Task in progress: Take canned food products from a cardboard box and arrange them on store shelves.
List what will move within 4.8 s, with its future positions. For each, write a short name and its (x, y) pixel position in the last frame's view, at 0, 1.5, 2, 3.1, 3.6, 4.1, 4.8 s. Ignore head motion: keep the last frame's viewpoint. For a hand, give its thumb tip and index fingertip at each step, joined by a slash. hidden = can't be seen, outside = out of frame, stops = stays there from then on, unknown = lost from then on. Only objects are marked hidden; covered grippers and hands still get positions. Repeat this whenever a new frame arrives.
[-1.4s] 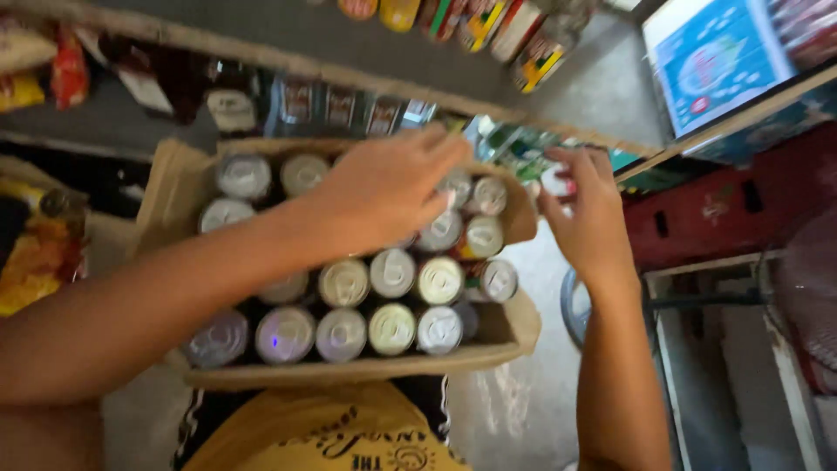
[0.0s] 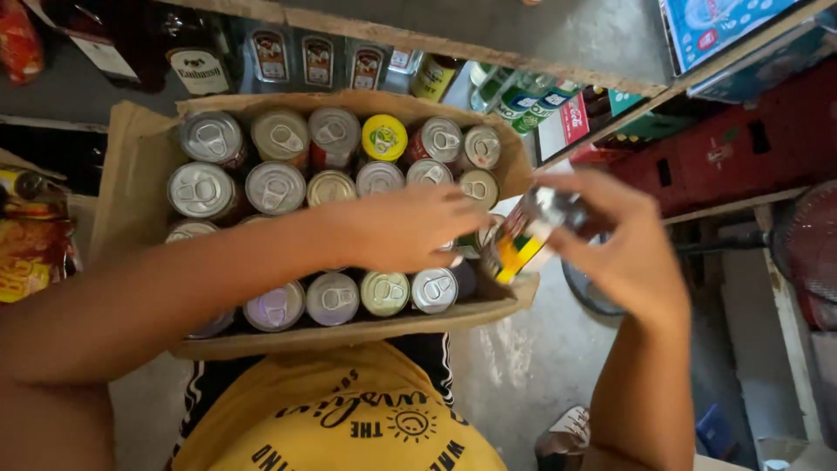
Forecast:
dark can with yellow stripe: (530, 235) (462, 302) stops
green Young's Town sardine can with yellow stripe: hidden outside outside outside (113, 212) (138, 247) (108, 218)
green 555 sardine can: hidden outside outside outside (204, 172) (217, 221) (188, 196)
left hand: (453, 260)/(484, 225) outside outside outside (186, 149)/(156, 103) (215, 192)/(203, 154) (121, 96)/(109, 75)
right hand: (551, 229)/(547, 178) (486, 108)/(489, 70) outside outside (278, 166)/(246, 117) (271, 212)/(262, 170) (257, 133)/(265, 107)

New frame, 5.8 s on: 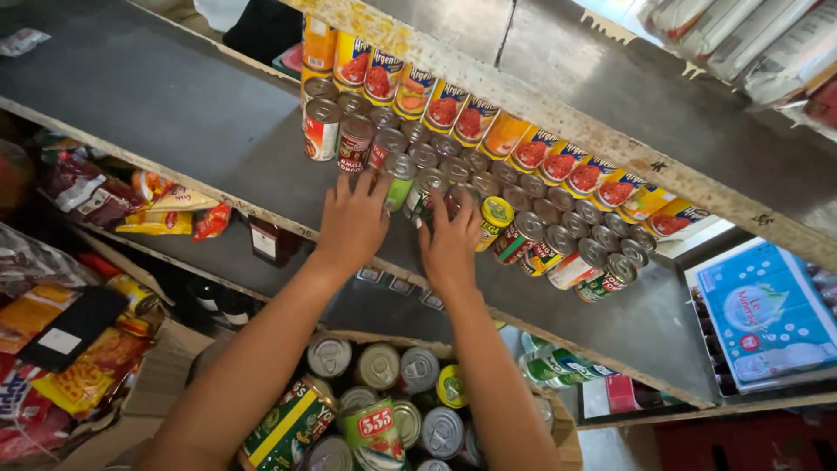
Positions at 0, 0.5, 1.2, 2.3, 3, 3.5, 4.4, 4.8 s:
green Young's Town sardine can with yellow stripe: (288, 425) (288, 425) (288, 425) (288, 425) (288, 425) (318, 434) (329, 459) (457, 228)
green 555 sardine can: (375, 434) (375, 434) (375, 434) (375, 434) (375, 434) (375, 434) outside (699, 308)
lime green Fresca sardine can: (396, 182) (396, 182) (400, 198) (432, 436) (437, 428) stops
green Young's Town sardine can with yellow stripe: (425, 194) (425, 194) (434, 220) (473, 466) hidden hidden (496, 465) (496, 465)
left hand: (383, 214)/(388, 173) (380, 215)/(393, 177) (405, 206)/(407, 172) (461, 415)/(449, 387) (331, 429)/(345, 361) (324, 468)/(338, 380) outside/(336, 410) (456, 277)/(433, 175)
right hand: (421, 227)/(434, 190) (419, 231)/(437, 201) (433, 230)/(444, 215) (473, 452)/(481, 419) outside/(434, 391) outside/(396, 403) outside (574, 310)/(652, 294)

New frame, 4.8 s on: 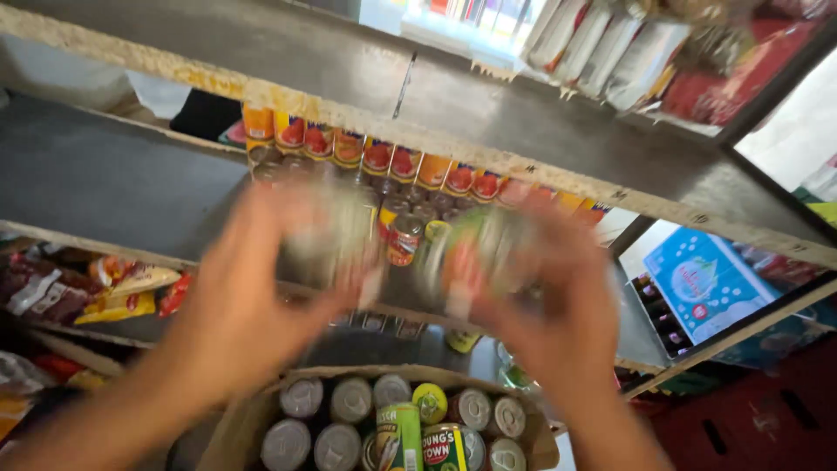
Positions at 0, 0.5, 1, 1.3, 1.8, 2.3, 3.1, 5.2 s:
green Young's Town sardine can with yellow stripe: (327, 235) (398, 43) (450, 67) (456, 67) hidden hidden hidden hidden
green 555 sardine can: (481, 255) (464, 65) (494, 82) (502, 86) hidden hidden hidden hidden
lime green Fresca sardine can: (399, 437) (399, 437) (399, 437) (399, 437) (399, 437) (399, 437) (422, 454) hidden
green Young's Town sardine can with yellow stripe: (443, 449) (443, 449) (443, 449) (443, 449) (443, 449) (443, 449) (470, 455) hidden
left hand: (366, 281)/(324, 205) (404, 66)/outside (456, 91)/(453, 20) (458, 90)/(434, 25) unknown
right hand: (463, 289)/(508, 263) (452, 64)/(485, 21) (485, 106)/(524, 47) (497, 102)/(528, 99) (552, 95)/(573, 89) (461, 435)/(447, 375) outside/(481, 459) (619, 213)/(644, 193)

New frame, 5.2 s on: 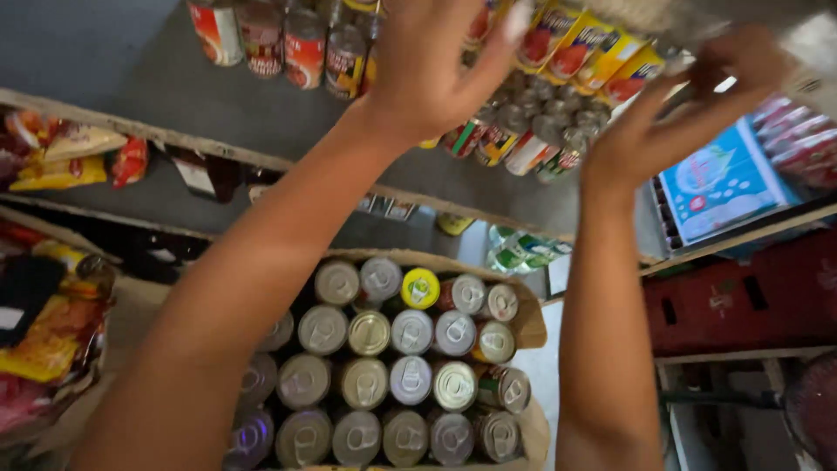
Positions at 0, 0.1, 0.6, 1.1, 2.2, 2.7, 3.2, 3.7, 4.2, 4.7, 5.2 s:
red and orange sardine can: (368, 81) (368, 81) (368, 81) (382, 106) hidden outside outside outside outside stops
yellow-lidded Mega sardine can: (409, 89) (409, 89) (409, 89) (413, 116) hidden outside outside outside outside stops
right hand: (666, 66)/(713, 34) (578, 103)/(610, 67) (444, 153)/(449, 106) (436, 158)/(446, 121) (554, 114)/(657, 140) outside outside outside (769, 29)/outside (529, 165)/(553, 128) (511, 173)/(527, 143)

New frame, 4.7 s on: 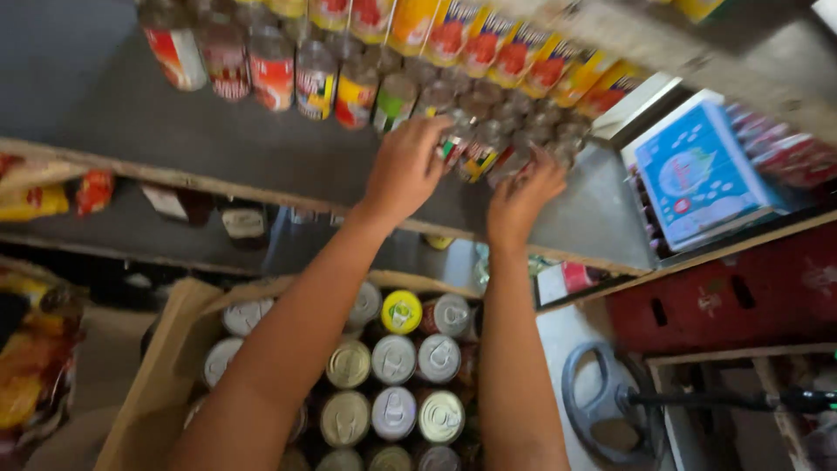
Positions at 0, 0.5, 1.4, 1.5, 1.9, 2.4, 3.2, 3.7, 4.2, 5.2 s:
dark red Young's Town can with green stripe: (451, 141) (455, 142) (521, 146) (555, 141) outside outside outside stops
dark Young's Town can with yellow stripe: (481, 153) (489, 154) (596, 147) (649, 128) outside outside outside stops
white and orange can: (514, 162) (514, 162) (514, 162) (514, 162) (514, 162) (514, 162) (514, 162) (514, 162) (513, 156) (540, 167)
dark green Young's Town can: (547, 165) (547, 165) (547, 165) (547, 165) (547, 165) (547, 165) (547, 165) (547, 165) (543, 166) (637, 160)
left hand: (433, 148)/(438, 119) (436, 172)/(453, 137) (492, 176)/(498, 157) (505, 182)/(515, 130) outside outside outside (450, 118)/(452, 95) (484, 182)/(515, 152) (535, 198)/(525, 170)
right hand: (513, 181)/(536, 144) (496, 189)/(511, 158) (559, 187)/(594, 220) (616, 202)/(645, 216) outside outside (589, 7)/outside (556, 178)/(581, 163) (544, 195)/(565, 163) (611, 169)/(633, 194)

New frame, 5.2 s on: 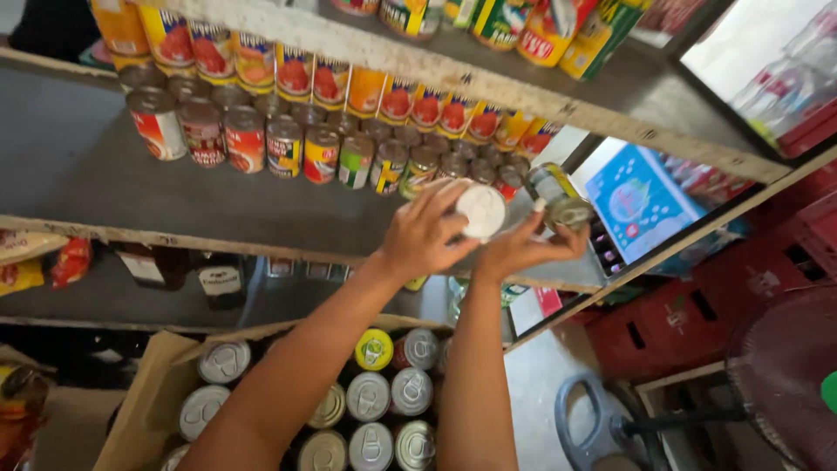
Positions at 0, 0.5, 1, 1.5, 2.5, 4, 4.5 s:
white and orange can: (476, 212) (638, 16) (671, 75) (678, 62) (611, 60) (611, 60) hidden
dark green Young's Town can: (558, 196) (745, 112) (718, 83) (717, 86) (658, 74) (658, 74) hidden
red and yellow sardine can: (320, 153) (320, 153) (320, 153) (320, 153) (320, 153) (313, 170) (491, 53)
light green can with barcode: (354, 160) (354, 160) (354, 160) (354, 160) (354, 160) (363, 183) (608, 108)
left hand: (478, 239)/(463, 216) (630, 88)/(613, 30) (656, 91)/(685, 9) (662, 84)/(695, 41) (461, 117)/(467, 93) (324, 175)/(306, 146) (509, 129)/(454, 61)
right hand: (542, 206)/(564, 225) (712, 129)/(811, 150) (687, 101)/(753, 51) (682, 112)/(729, 101) (689, 146)/(728, 129) (357, 188)/(379, 165) (562, 125)/(669, 125)

